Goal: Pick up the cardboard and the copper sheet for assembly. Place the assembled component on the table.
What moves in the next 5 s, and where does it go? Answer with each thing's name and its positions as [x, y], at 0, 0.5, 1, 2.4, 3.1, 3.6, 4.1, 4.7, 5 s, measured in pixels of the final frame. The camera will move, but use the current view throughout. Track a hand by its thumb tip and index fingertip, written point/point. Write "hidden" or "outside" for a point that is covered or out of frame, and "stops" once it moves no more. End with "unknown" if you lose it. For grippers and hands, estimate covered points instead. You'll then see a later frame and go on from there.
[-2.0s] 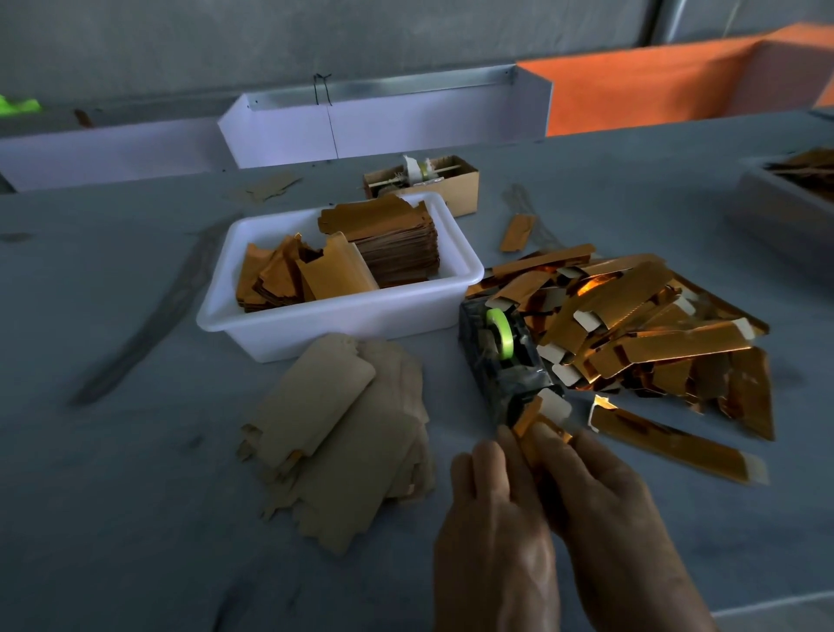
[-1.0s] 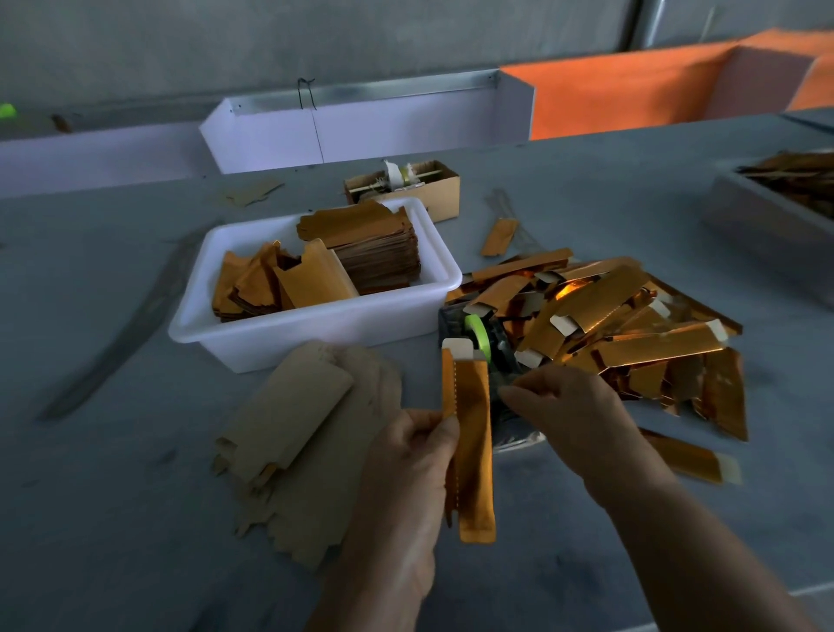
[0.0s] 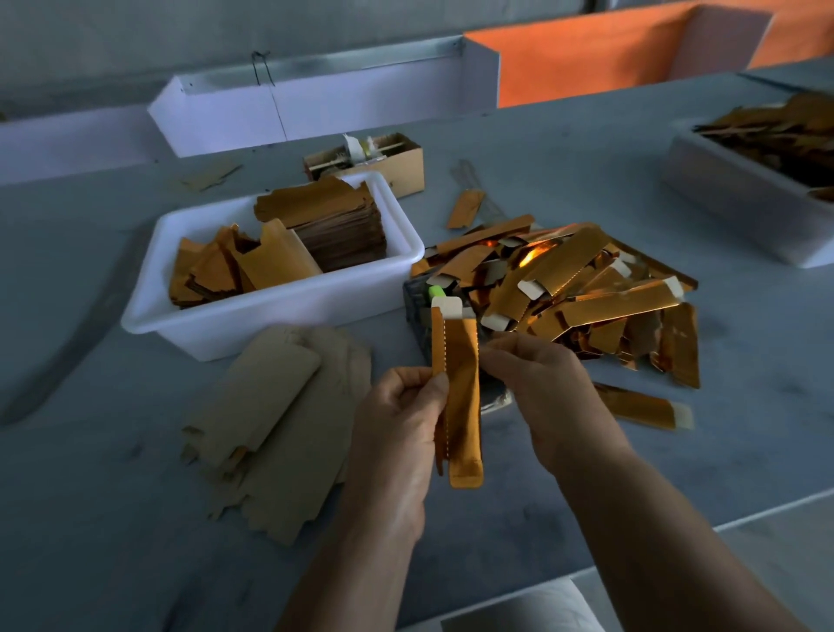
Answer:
copper foil carton sleeve: [459, 394] [464, 383] [475, 380] [479, 422] [479, 415] [472, 394] [531, 280] [551, 285] [551, 285]
copper foil carton sleeve: [300, 456] [300, 456] [300, 456] [300, 456] [300, 456] [300, 456] [304, 454] [309, 451] [308, 435]
left hand: [443, 369]/[451, 377] [449, 355]/[454, 364] [461, 355]/[464, 364] [483, 406]/[487, 403] [466, 402]/[481, 405] [455, 386]/[461, 383] [355, 385]/[332, 370] [343, 413]/[339, 386] [315, 464]/[322, 439]
right hand: [473, 346]/[467, 358] [475, 369]/[482, 382] [475, 371]/[478, 380] [486, 411]/[491, 361] [471, 406]/[490, 379] [454, 386]/[467, 375] [535, 256]/[525, 256] [510, 314]/[505, 299] [465, 351]/[459, 331]

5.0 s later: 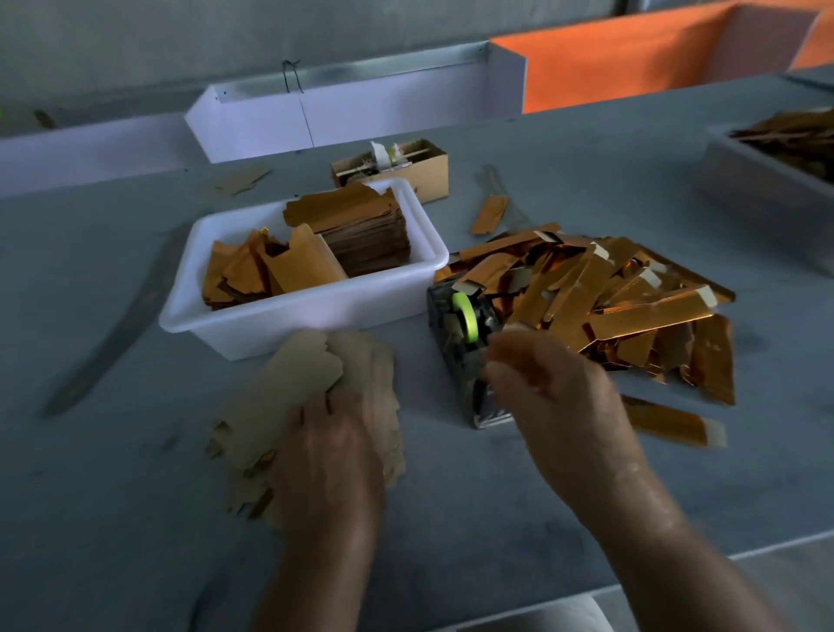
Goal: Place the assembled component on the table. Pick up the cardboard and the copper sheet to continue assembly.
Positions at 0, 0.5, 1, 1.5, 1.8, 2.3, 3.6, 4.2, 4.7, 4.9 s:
copper foil carton sleeve: [332, 437] [447, 399] [455, 412] [459, 411] [442, 402] [479, 455] [487, 453] [458, 404] [482, 396] [467, 400]
left hand: [338, 465]/[345, 441] [439, 389]/[430, 335] [451, 392]/[446, 383] [461, 401]/[448, 385] [462, 400]/[462, 398] [479, 423]/[494, 420] [472, 429]/[475, 440] [443, 402]/[450, 414] [471, 393]/[479, 402] [459, 401]/[466, 407]
right hand: [490, 359]/[483, 339] [455, 387]/[436, 391] [484, 393]/[470, 392] [480, 408]/[483, 413] [473, 399]/[461, 399] [480, 419]/[461, 408] [478, 405]/[472, 423] [488, 359]/[487, 363] [508, 352]/[496, 360] [501, 367]/[503, 376]

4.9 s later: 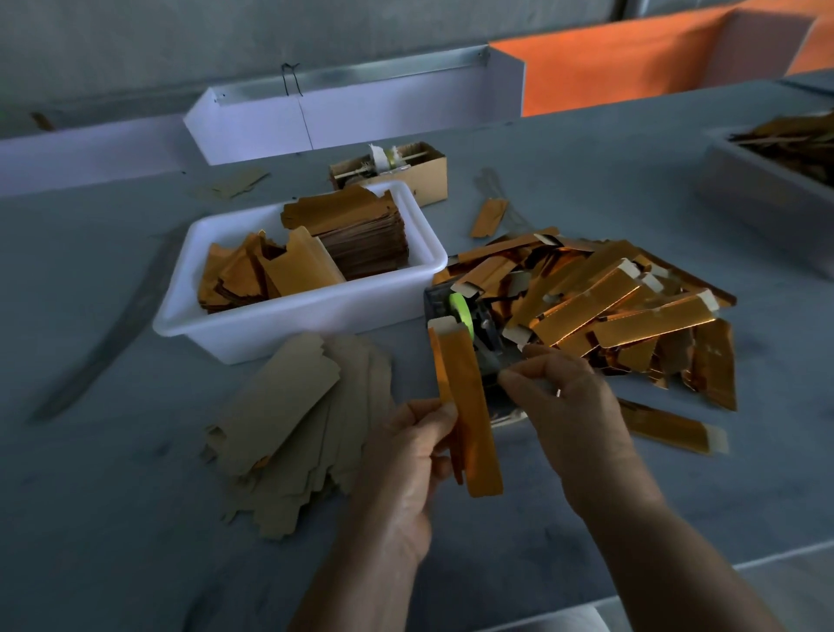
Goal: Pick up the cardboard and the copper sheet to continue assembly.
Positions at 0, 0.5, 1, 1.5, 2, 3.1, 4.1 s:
copper foil carton sleeve: [465, 407] [493, 384] [496, 383] [494, 380] [500, 410] [500, 408] [433, 398]
left hand: [457, 407]/[465, 413] [481, 379]/[482, 390] [481, 368]/[486, 378] [487, 370]/[485, 380] [499, 397]/[499, 399] [477, 401]/[497, 415] [404, 399]/[429, 399]
right hand: [500, 372]/[502, 381] [500, 382]/[504, 394] [498, 378]/[501, 379] [543, 388]/[537, 387] [503, 404]/[486, 374] [479, 400]/[519, 369] [515, 310]/[508, 299]

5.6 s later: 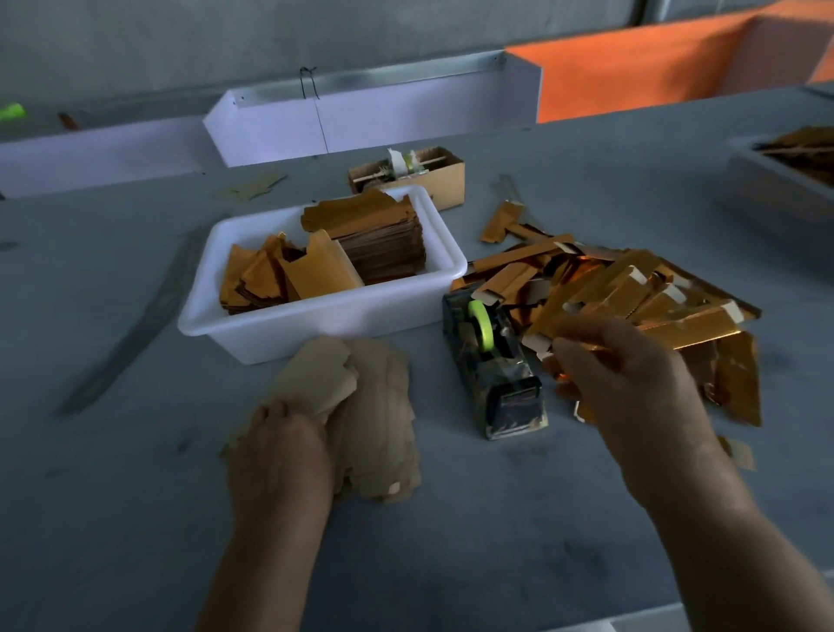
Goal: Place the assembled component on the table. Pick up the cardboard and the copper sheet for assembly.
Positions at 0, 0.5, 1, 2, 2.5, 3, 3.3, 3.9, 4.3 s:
copper foil carton sleeve: [306, 417] [367, 417] [442, 418] [475, 444] [480, 438] [505, 482] [503, 470] [516, 464] [502, 490]
right hand: [555, 335]/[546, 321] [434, 432]/[414, 433] [471, 414]/[451, 419] [492, 442]/[504, 429] [496, 442]/[490, 423] [512, 436]/[490, 424] [507, 426]/[495, 411] [483, 448]/[484, 448] [513, 433]/[488, 437]

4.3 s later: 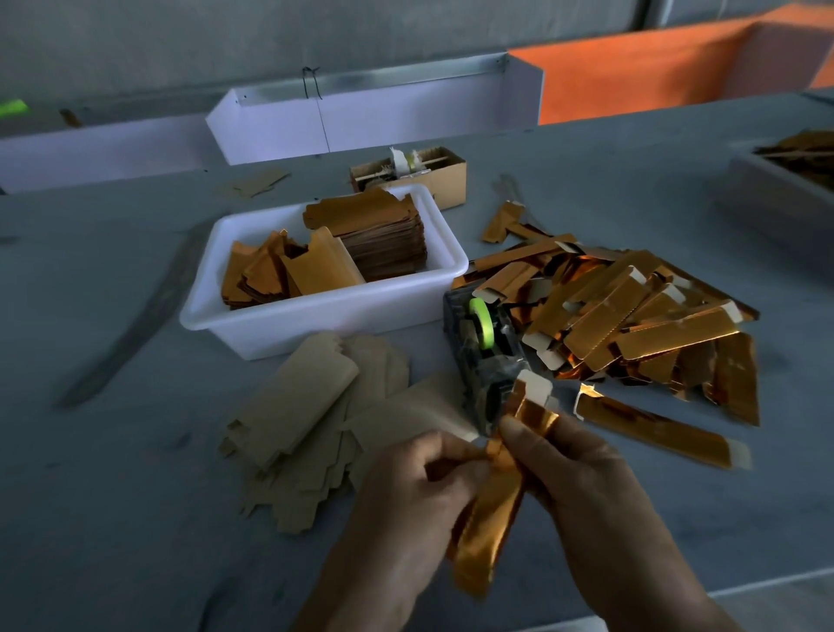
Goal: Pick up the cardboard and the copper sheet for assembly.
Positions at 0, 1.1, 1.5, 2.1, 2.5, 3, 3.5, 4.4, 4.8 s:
copper foil carton sleeve: [502, 485] [475, 405] [511, 383] [511, 392] [521, 422] [530, 410] [523, 434] [528, 438] [576, 356]
left hand: [491, 448]/[501, 455] [458, 390]/[479, 401] [492, 367]/[502, 377] [494, 372]/[503, 384] [510, 391]/[522, 396] [525, 402]/[542, 408] [539, 401]/[532, 421] [522, 401]/[532, 413] [427, 391]/[447, 391]
right hand: [514, 427]/[489, 432] [517, 368]/[519, 378] [516, 389]/[519, 402] [563, 386]/[560, 390] [529, 407]/[511, 400] [517, 402]/[544, 380] [524, 419]/[533, 397] [535, 430]/[510, 415] [601, 350]/[578, 352]

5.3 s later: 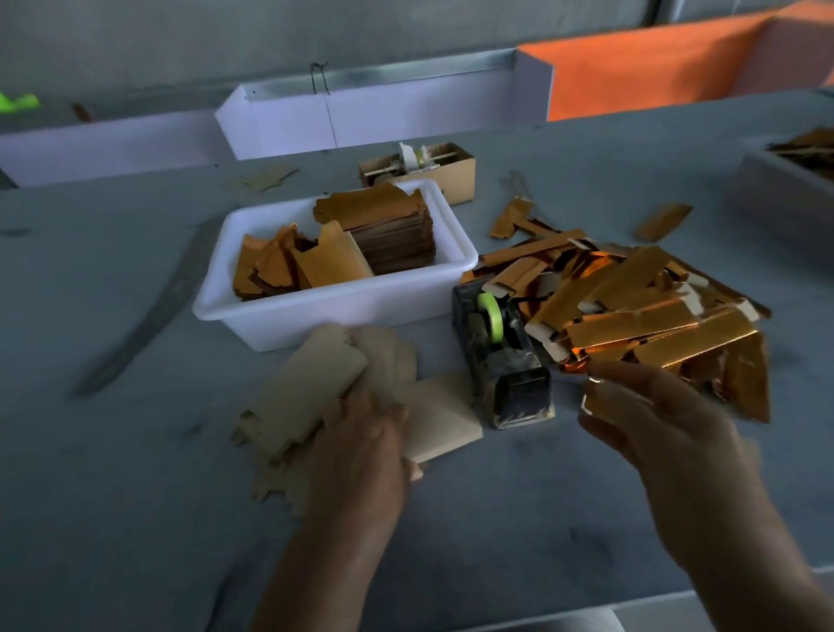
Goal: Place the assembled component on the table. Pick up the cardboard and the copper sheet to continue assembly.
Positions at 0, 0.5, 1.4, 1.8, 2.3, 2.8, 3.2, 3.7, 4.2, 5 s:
copper foil carton sleeve: [424, 420] [447, 349] [494, 398] [485, 395] [527, 462] [538, 421] [550, 405] [533, 428] [481, 397] [473, 394]
left hand: [424, 445]/[409, 395] [408, 401]/[413, 390] [502, 393]/[486, 383] [490, 385]/[498, 414] [529, 437]/[525, 434] [539, 448]/[544, 420] [593, 544]/[567, 439] [519, 426]/[515, 428] [465, 400]/[467, 409] [460, 402]/[462, 405]
right hand: [597, 387]/[586, 369] [472, 428]/[449, 415] [517, 413]/[518, 407] [473, 442]/[487, 408] [515, 420]/[505, 424] [521, 404]/[513, 409] [542, 389]/[510, 401] [540, 390]/[524, 402] [575, 365]/[545, 373] [511, 360]/[512, 363]

